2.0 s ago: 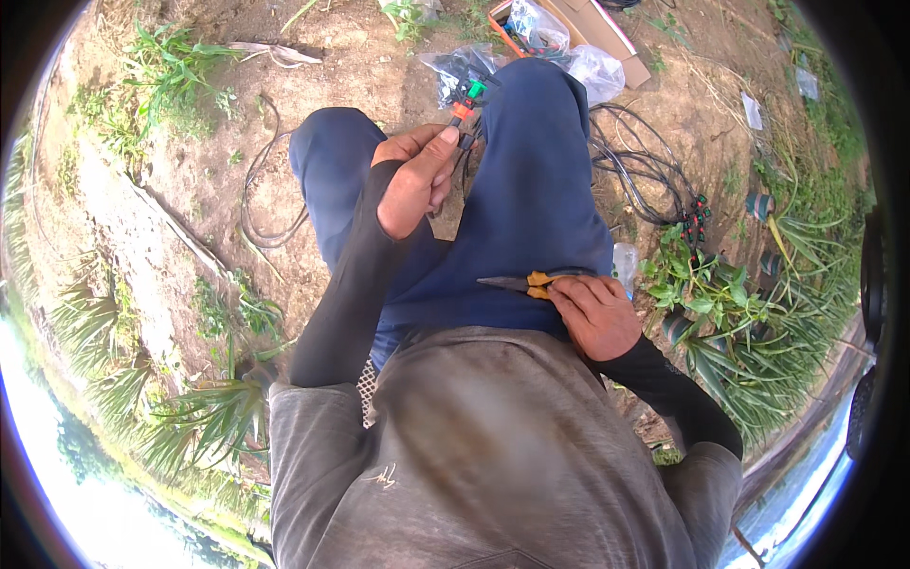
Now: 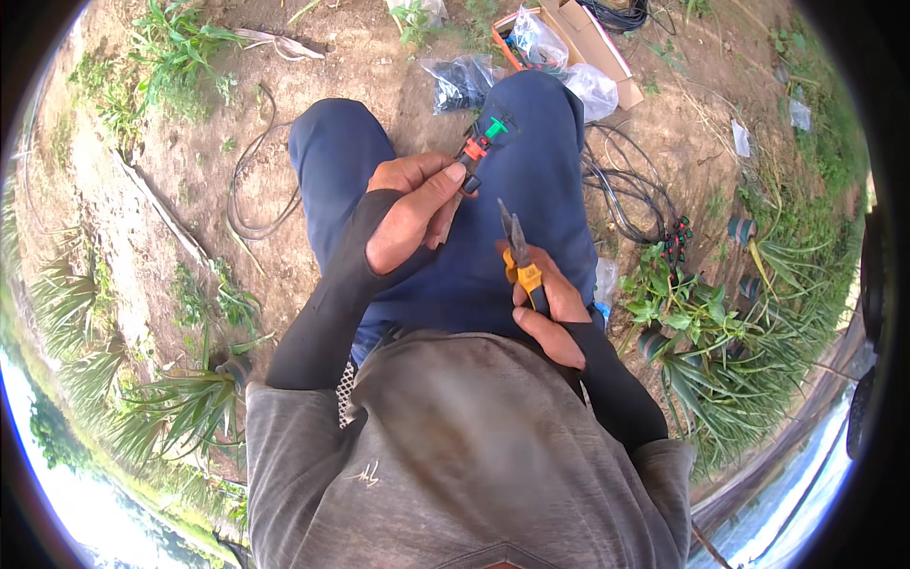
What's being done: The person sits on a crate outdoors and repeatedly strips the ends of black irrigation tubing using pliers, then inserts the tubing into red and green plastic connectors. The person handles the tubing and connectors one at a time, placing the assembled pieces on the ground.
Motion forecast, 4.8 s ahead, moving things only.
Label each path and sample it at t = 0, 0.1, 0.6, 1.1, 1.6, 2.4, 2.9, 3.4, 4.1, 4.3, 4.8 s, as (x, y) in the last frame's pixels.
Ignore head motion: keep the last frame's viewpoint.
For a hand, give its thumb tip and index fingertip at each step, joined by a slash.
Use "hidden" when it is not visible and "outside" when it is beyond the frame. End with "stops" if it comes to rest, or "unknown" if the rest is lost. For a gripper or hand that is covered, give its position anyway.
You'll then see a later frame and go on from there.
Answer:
yellow-handled pliers: (523, 265) (527, 239) (522, 234) (526, 242) (541, 252) (538, 239) (544, 240) (584, 201) (753, 137) (780, 177) (703, 262)
black tubing with red and green sprinkler connector: (476, 148) (484, 155) (483, 164) (500, 180) (519, 186) (523, 178) (526, 182) (477, 127) (592, 89) (612, 102) (585, 191)
left hand: (461, 167)/(467, 199) (465, 172)/(471, 203) (465, 181)/(471, 201) (474, 198)/(479, 210) (492, 209)/(495, 210) (493, 186)/(491, 194) (493, 182)/(497, 210) (466, 118)/(493, 149) (471, 138)/(476, 125) (418, 97)/(422, 90) (499, 147)/(505, 138)
right hand: (520, 319)/(512, 271) (533, 289)/(516, 231) (532, 280)/(508, 233) (521, 276)/(521, 216) (541, 281)/(522, 225) (542, 273)/(518, 218) (553, 266)/(527, 207) (549, 223)/(567, 181) (729, 110)/(734, 112) (778, 160)/(778, 162) (698, 248)/(695, 253)

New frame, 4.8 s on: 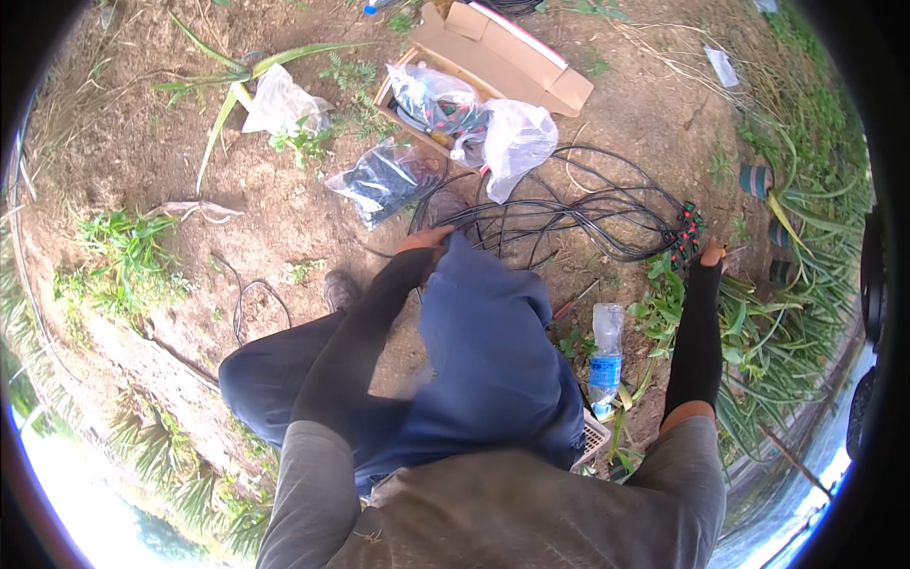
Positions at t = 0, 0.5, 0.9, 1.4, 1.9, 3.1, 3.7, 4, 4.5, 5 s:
yellow-handled pliers: (719, 250) (573, 263) (581, 279) stops
loose loop of black tubing: (253, 287) (253, 287) (253, 287) (253, 287) (214, 328) (243, 559) (253, 561) (258, 560) outside (330, 417)
small black barbed connector: hidden hidden hidden hidden hidden (380, 452) (389, 445) (394, 447) (402, 455) (322, 411)
left hand: (443, 247)/(446, 230) (384, 256)/(379, 253) (308, 265)/(308, 272) (296, 323)/(290, 320) (295, 305)/(297, 303) (365, 446)/(376, 431) (379, 448)/(379, 438) (383, 445)/(383, 443) (389, 451)/(392, 453) (325, 423)/(331, 407)
right hand: (710, 237)/(709, 241) (563, 261)/(576, 249) (491, 158)/(490, 157) (512, 142)/(518, 135) (509, 139)/(509, 134) (396, 455)/(391, 449) (400, 455)/(399, 452) (407, 454)/(408, 453) (409, 459)/(414, 460) (567, 281)/(570, 281)

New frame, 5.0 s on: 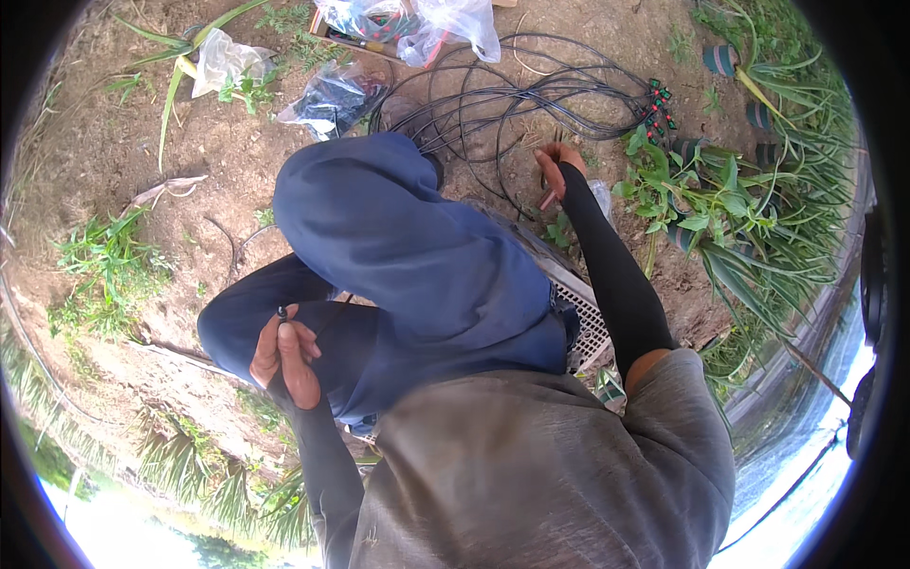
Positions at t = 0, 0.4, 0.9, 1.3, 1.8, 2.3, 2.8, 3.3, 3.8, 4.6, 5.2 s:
yellow-handled pliers: (555, 156) (557, 164) (550, 147) (403, 326) (367, 379) (411, 379) (465, 374) (454, 363) (463, 372) (471, 362) (457, 355)
loose loop of black tubing: (245, 245) (246, 222) (222, 264) (208, 446) (209, 465) (214, 460) (225, 453) (224, 443) (227, 453) (230, 455) (232, 437)
small black barbed connector: (282, 312) (261, 304) (279, 274) (272, 352) (298, 365) (349, 357) (409, 365) (391, 338) (395, 355) (400, 351) (389, 331)
left hand: (285, 323)/(292, 306) (262, 314)/(276, 299) (274, 297)/(299, 279) (268, 381)/(300, 355) (287, 406)/(316, 388) (330, 390)/(360, 378) (389, 399)/(400, 391) (378, 365)/(362, 360) (356, 384)/(386, 397) (367, 390)/(398, 387) (375, 355)/(361, 358)
right hand: (536, 151)/(540, 154) (541, 176)/(556, 178) (566, 171)/(550, 146) (466, 357)/(403, 304) (416, 397)/(376, 359) (434, 409)/(394, 347) (484, 384)/(436, 368) (471, 399)/(429, 367) (476, 394)/(430, 369) (487, 387)/(438, 363) (480, 387)/(432, 359)

